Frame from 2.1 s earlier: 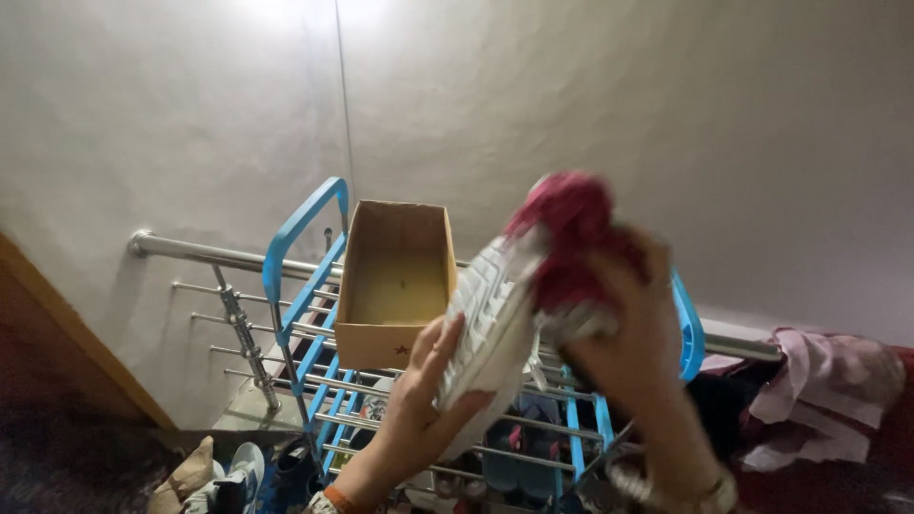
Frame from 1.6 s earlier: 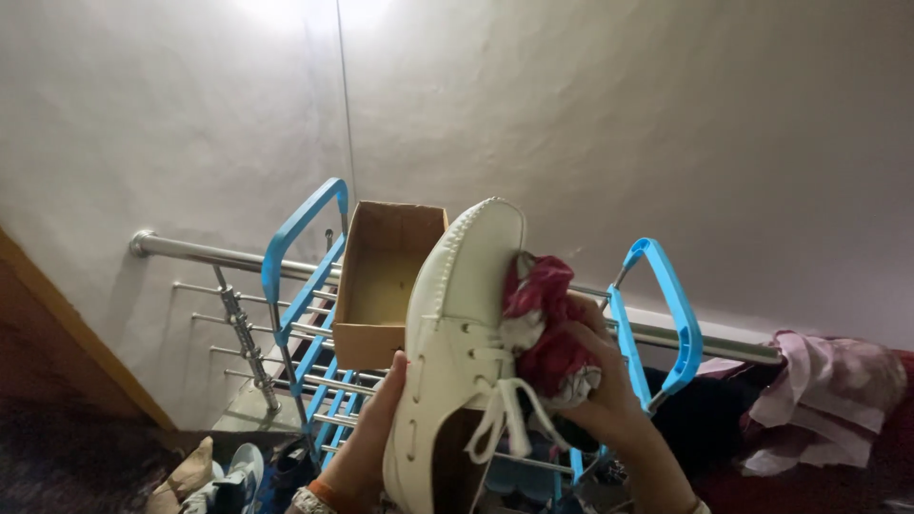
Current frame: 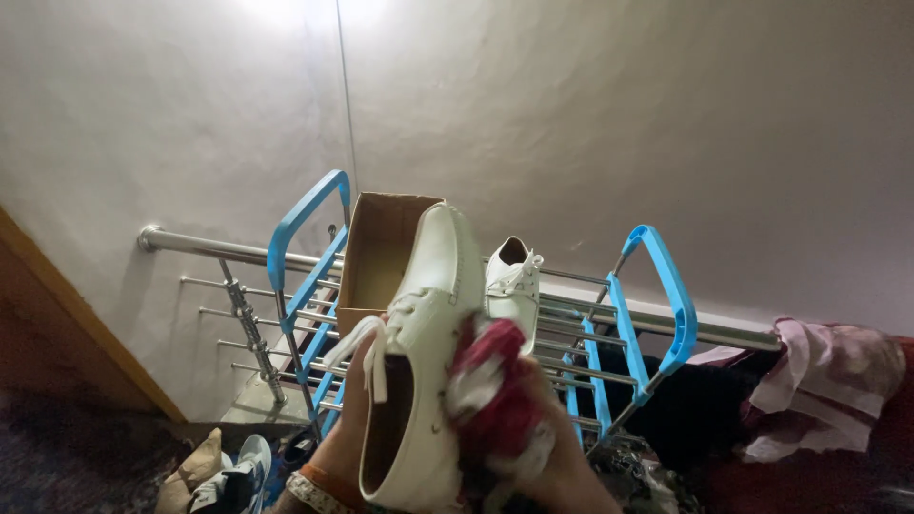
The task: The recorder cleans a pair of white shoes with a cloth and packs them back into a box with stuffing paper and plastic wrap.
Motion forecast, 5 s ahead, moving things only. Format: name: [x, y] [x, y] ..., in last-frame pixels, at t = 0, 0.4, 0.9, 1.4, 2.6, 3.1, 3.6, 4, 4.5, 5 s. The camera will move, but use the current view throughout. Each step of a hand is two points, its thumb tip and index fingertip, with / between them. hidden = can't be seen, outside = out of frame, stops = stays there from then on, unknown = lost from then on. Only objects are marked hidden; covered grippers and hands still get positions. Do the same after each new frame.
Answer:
white lace-up shoe: [426, 350] [484, 384] [459, 356] [431, 330] [462, 399] [467, 396] [473, 353] [563, 334] [641, 254] [603, 278]
red, white and black cloth: [497, 400] [596, 295] [545, 334] [499, 388] [517, 321] [555, 333] [598, 385] [626, 418] [654, 452] [571, 451]
left hand: [373, 338]/[408, 315] [456, 382]/[464, 312] [440, 357]/[428, 304] [450, 360]/[447, 295] [490, 413]/[464, 309] [477, 413]/[450, 313] [439, 349]/[453, 294] [533, 365]/[539, 260] [589, 287]/[665, 206] [590, 255]/[641, 264]
right hand: [499, 457]/[509, 365] [577, 362]/[610, 291] [536, 409]/[560, 319] [510, 402]/[515, 355] [550, 395]/[528, 332] [545, 399]/[563, 337] unknown

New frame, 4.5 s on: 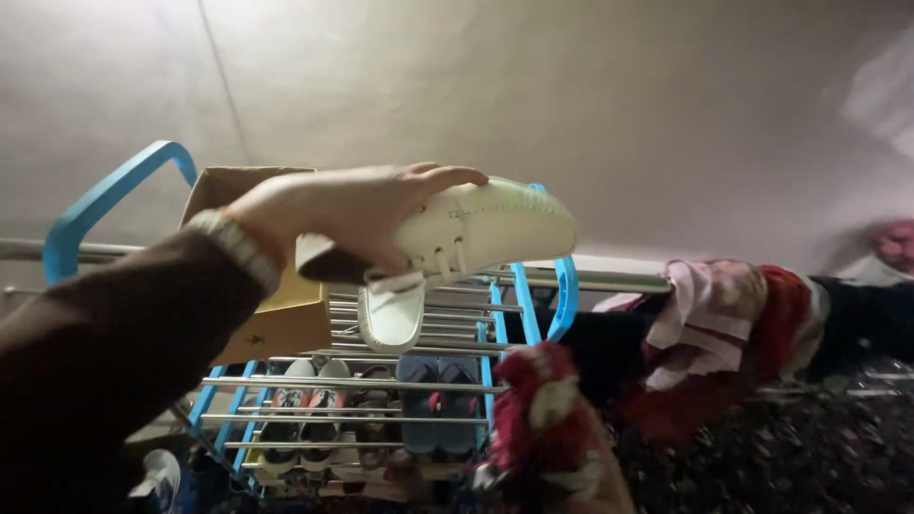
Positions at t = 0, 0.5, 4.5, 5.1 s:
white lace-up shoe: [464, 231] [473, 244] [347, 319] [347, 319]
red, white and black cloth: [540, 421] [479, 423] hidden [374, 453]
open cardboard shoebox: [271, 293] [271, 293] [248, 420] [230, 407]
left hand: [411, 277]/[484, 172] [449, 229]/[503, 233] outside outside
right hand: [540, 458]/[520, 420] [517, 415]/[496, 405] unknown

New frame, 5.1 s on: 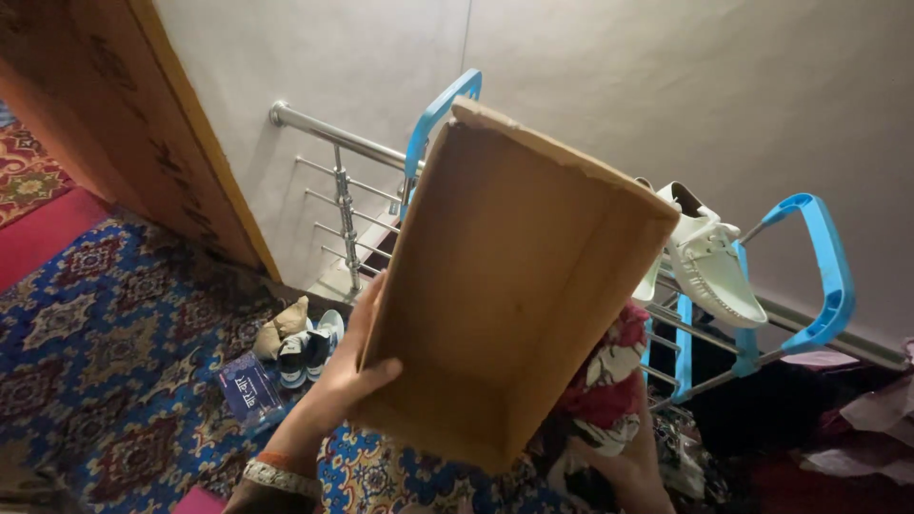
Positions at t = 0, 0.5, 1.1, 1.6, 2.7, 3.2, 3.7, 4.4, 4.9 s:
red, white and black cloth: [603, 388] [627, 366] [618, 254] [558, 200] [581, 226] stops
open cardboard shoebox: [507, 293] [485, 265] [418, 255] [428, 246] [479, 259] [485, 267] [480, 274] [377, 201] [415, 220]
left hand: [405, 367]/[388, 273] [403, 331]/[395, 279] [368, 315]/[362, 282] [374, 321]/[345, 289] [433, 336]/[376, 285] [435, 339]/[385, 296] [433, 341]/[390, 300] [352, 305]/[284, 260] [366, 327]/[287, 273]
right hand: [583, 435]/[628, 364] [614, 406]/[657, 355] [593, 299]/[646, 246] [553, 219]/[571, 179] [501, 315]/[511, 302] [502, 367]/[502, 367] [483, 378]/[486, 380] [532, 363]/[542, 356] [527, 364]/[521, 310]

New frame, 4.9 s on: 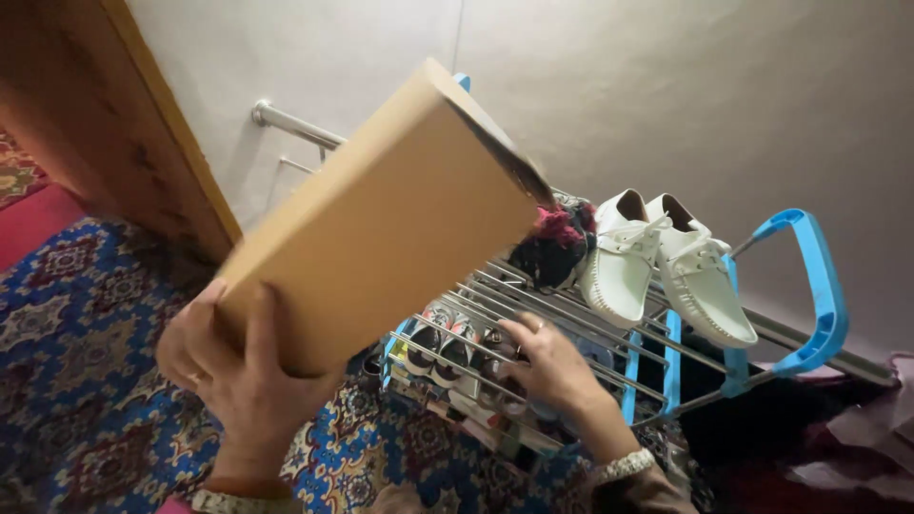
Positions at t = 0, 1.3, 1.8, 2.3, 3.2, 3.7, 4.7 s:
red, white and black cloth: [557, 240] [543, 187] [464, 179] [469, 257] [528, 223] [440, 303] [519, 280]
open cardboard shoebox: [383, 228] [376, 265] [385, 245] [497, 267] [505, 279] [476, 237] [490, 224]
left hand: [331, 333]/[246, 279] [321, 318]/[287, 291] [386, 329]/[318, 283] [438, 360]/[393, 278] [454, 374]/[409, 288] [422, 341]/[372, 262] [429, 356]/[383, 261]
right hand: [504, 374]/[501, 319] [551, 190]/[569, 167] [483, 217]/[524, 171] [456, 267]/[474, 213] [515, 229]/[542, 196] [455, 321]/[457, 279] [515, 277]/[544, 251]

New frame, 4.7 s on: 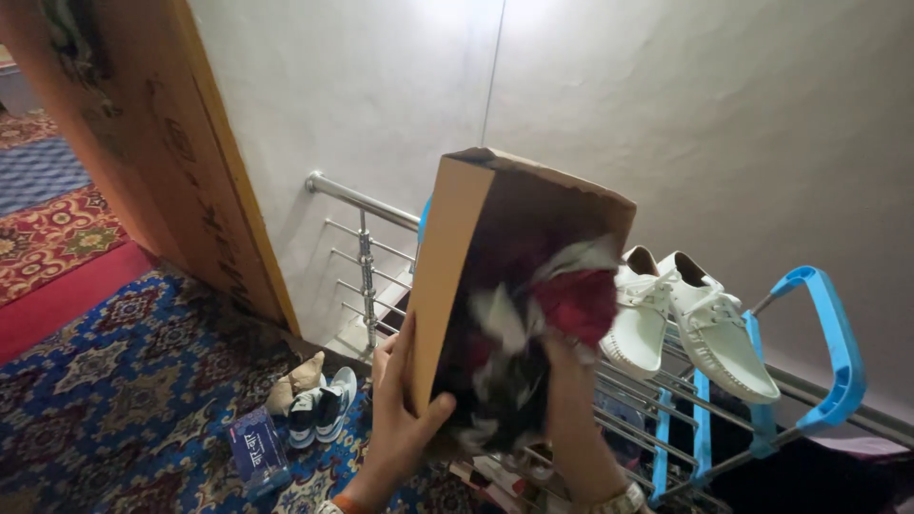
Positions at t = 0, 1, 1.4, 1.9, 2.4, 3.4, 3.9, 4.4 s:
red, white and black cloth: [536, 328] [720, 295] [619, 269] [595, 314] [441, 393] [656, 317] [657, 309] [660, 327]
open cardboard shoebox: [507, 278] [462, 302] [467, 343] [366, 265] [312, 260] [469, 316] [471, 335] [422, 288]
left hand: [458, 402]/[413, 315] [396, 357]/[384, 315] [386, 430]/[391, 380] [342, 332]/[360, 309] [332, 316]/[377, 292] [261, 321]/[288, 279] [358, 351]/[341, 290] [328, 344]/[328, 316]
right hand: [531, 327]/[556, 302] [712, 319]/[719, 301] [597, 320]/[615, 276] [584, 357]/[595, 314] [453, 419]/[462, 375] [599, 349]/[614, 317] [608, 345]/[623, 311] [628, 337]/[664, 309]

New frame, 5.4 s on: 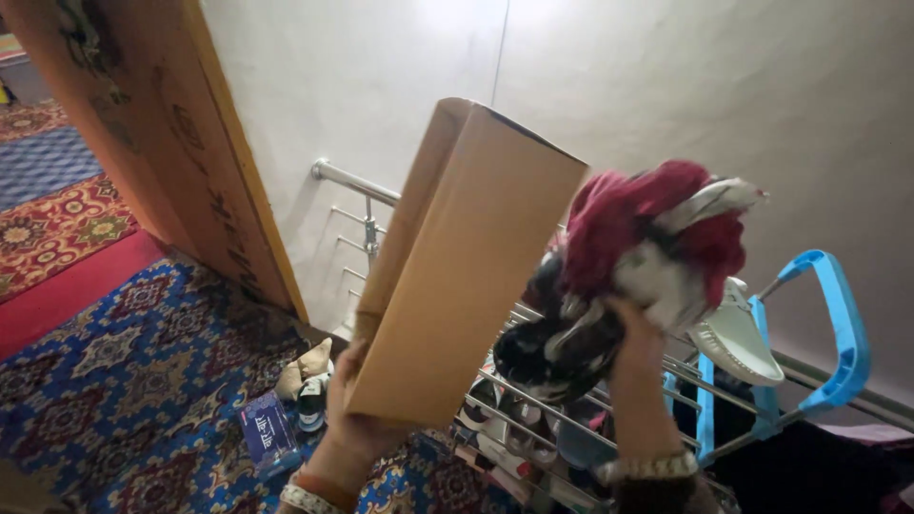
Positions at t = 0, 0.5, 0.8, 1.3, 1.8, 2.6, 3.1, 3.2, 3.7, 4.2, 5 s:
red, white and black cloth: [643, 264] [464, 384] [622, 296] [476, 338] [574, 323] [602, 345] [610, 345] [611, 352] [578, 363] [529, 425] [668, 397]
open cardboard shoebox: [460, 264] [409, 200] [409, 260] [493, 286] [385, 277] [322, 257] [288, 270] [278, 272] [263, 283] [344, 380] [453, 381]
left hand: [360, 346]/[406, 335] [320, 298]/[357, 267] [344, 320]/[276, 268] [421, 363]/[347, 288] [332, 331]/[263, 291] [355, 340]/[310, 303] [329, 335]/[273, 286] [315, 340]/[250, 289] [301, 347]/[214, 303] [309, 370]/[254, 338] [358, 363]/[362, 319]
right hand: [617, 297]/[603, 288] [476, 406]/[470, 367] [581, 335]/[613, 291] [492, 367]/[494, 313] [518, 359]/[521, 311] [605, 322]/[599, 304] [630, 367]/[627, 343] [628, 370]/[624, 334] [537, 384]/[526, 356] [536, 428]/[522, 418] [669, 377]/[689, 365]

